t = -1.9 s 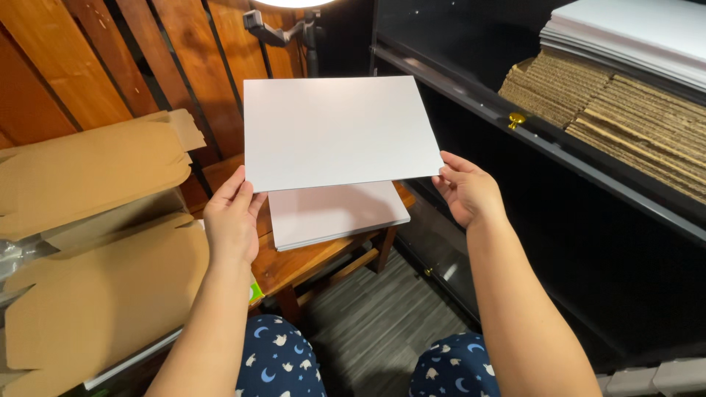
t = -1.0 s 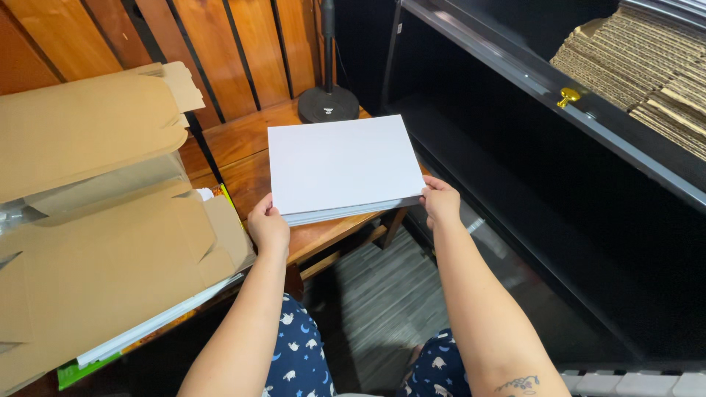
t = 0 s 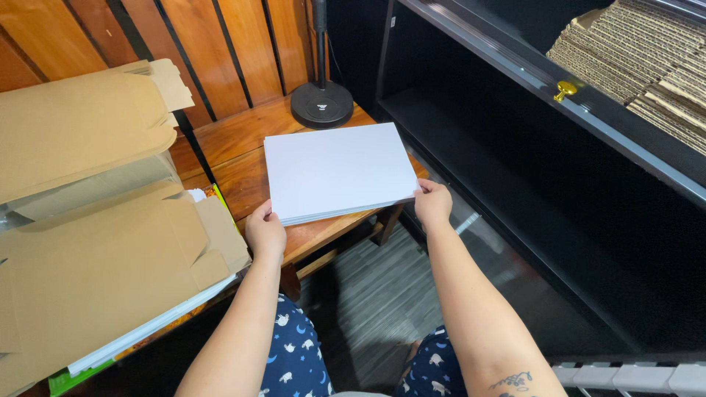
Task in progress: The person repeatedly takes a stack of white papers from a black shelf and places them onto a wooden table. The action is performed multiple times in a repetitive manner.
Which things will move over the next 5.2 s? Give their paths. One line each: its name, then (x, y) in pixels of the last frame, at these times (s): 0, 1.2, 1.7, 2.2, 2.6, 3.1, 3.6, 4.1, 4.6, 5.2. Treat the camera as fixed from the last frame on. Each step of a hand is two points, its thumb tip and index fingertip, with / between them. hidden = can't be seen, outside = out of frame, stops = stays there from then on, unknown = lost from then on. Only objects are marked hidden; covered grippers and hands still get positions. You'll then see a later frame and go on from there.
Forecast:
white paper sheet: (339, 171) (341, 180) (366, 183) stops
left hand: (273, 217)/(269, 203) (317, 235)/(306, 215) (316, 236)/(305, 214) (337, 217)/(320, 204) (476, 131)/(472, 115) outside outside outside outside outside
right hand: (414, 192)/(417, 183) (375, 236)/(383, 207) (377, 241)/(383, 210) (457, 202)/(455, 192) outside outside outside outside outside outside

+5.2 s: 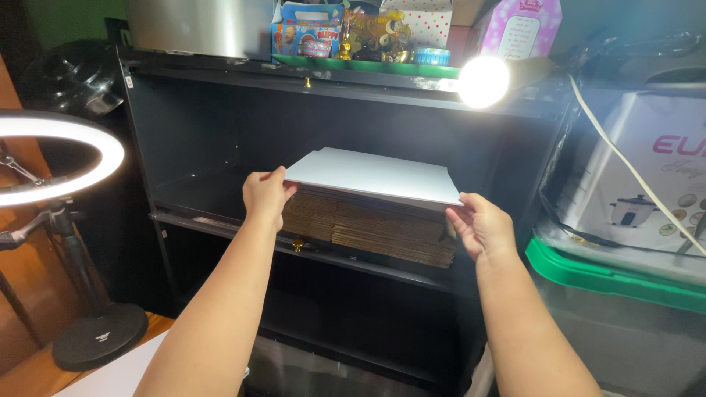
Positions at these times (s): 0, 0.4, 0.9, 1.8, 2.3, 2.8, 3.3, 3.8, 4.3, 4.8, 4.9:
white paper sheet: (373, 175) (371, 179) (334, 183) (90, 259) (37, 330) (80, 366) (108, 392) outside outside outside outside
left hand: (284, 168)/(277, 174) (283, 169)/(282, 175) (229, 180)/(232, 182) outside outside outside outside outside outside outside outside
right hand: (459, 193)/(465, 197) (457, 199)/(466, 198) (424, 204)/(433, 197) (275, 247)/(281, 230) (236, 292)/(240, 275) (229, 327)/(234, 314) (235, 355)/(238, 343) (233, 366)/(235, 356) (238, 375)/(237, 366) (228, 386)/(231, 368) (227, 387)/(229, 370)

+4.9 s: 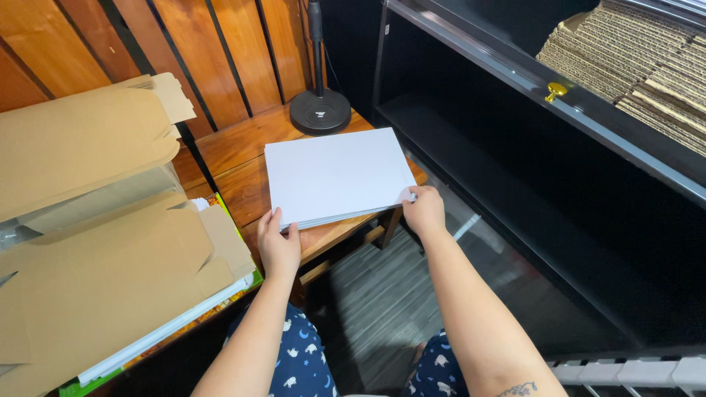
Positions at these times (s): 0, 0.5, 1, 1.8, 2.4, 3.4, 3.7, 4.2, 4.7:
white paper sheet: (336, 175) (335, 176) (339, 179) (372, 174) stops
left hand: (293, 226)/(278, 209) (295, 228)/(279, 212) (293, 230)/(282, 216) (309, 225)/(304, 214) (518, 76)/(524, 69) outside outside outside outside
right hand: (406, 201)/(412, 188) (404, 205)/(411, 193) (403, 210)/(411, 203) (451, 207)/(455, 193) outside outside outside outside outside

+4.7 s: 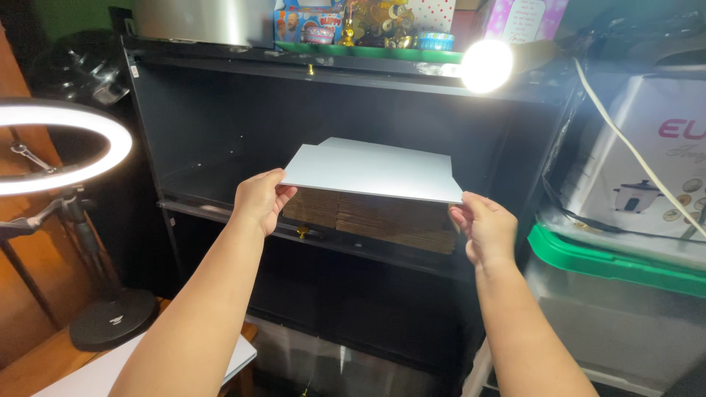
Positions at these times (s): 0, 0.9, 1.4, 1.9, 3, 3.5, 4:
white paper sheet: (372, 172) (269, 186) (181, 214) (145, 258) (146, 365) (145, 376) (144, 377)
left hand: (284, 168)/(280, 170) (149, 213)/(149, 208) (12, 285)/(12, 274) outside outside outside outside
right hand: (464, 195)/(467, 197) (373, 194)/(379, 191) (305, 211)/(309, 203) (271, 245)/(275, 237) (242, 345)/(243, 333) (241, 350)/(242, 340) (238, 352)/(240, 344)

